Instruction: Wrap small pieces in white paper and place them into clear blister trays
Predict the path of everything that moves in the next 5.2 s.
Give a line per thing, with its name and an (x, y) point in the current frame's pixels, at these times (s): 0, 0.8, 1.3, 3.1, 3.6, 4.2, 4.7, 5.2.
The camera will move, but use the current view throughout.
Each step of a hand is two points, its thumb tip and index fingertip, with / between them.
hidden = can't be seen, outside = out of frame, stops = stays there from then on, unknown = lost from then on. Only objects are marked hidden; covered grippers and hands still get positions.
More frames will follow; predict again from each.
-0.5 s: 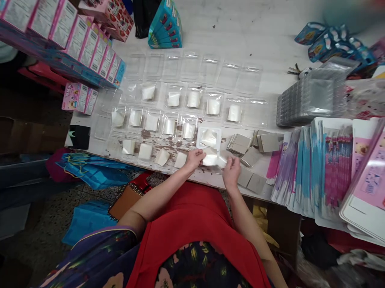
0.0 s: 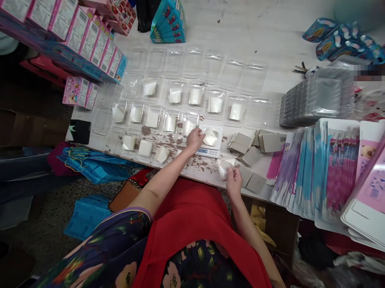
small stack of white paper squares: (211, 137) (211, 137) (212, 139) (105, 148) (116, 144) (113, 140) stops
bunch of white paper sheets: (223, 171) (214, 174) (222, 176) (200, 173) (184, 176) (198, 174) (215, 171) (230, 169)
left hand: (204, 134)/(202, 133) (209, 162)/(208, 161) (208, 135)/(212, 130) (101, 146)/(100, 144) (107, 142)/(111, 134) (200, 172)/(199, 172) (226, 159)/(227, 157) (225, 164)/(226, 159)
right hand: (230, 167)/(228, 171) (218, 171)/(216, 171) (225, 171)/(224, 170) (197, 167)/(200, 164) (180, 167)/(186, 165) (201, 168)/(203, 167) (223, 174)/(226, 174) (222, 174)/(226, 169)

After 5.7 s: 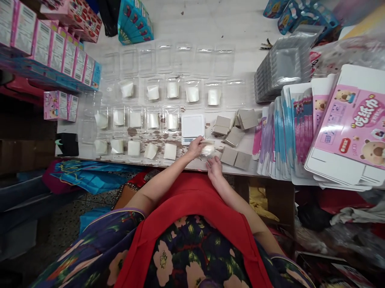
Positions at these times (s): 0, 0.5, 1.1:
left hand: (204, 146)/(205, 144) (201, 151)/(202, 150) (201, 153)/(196, 149)

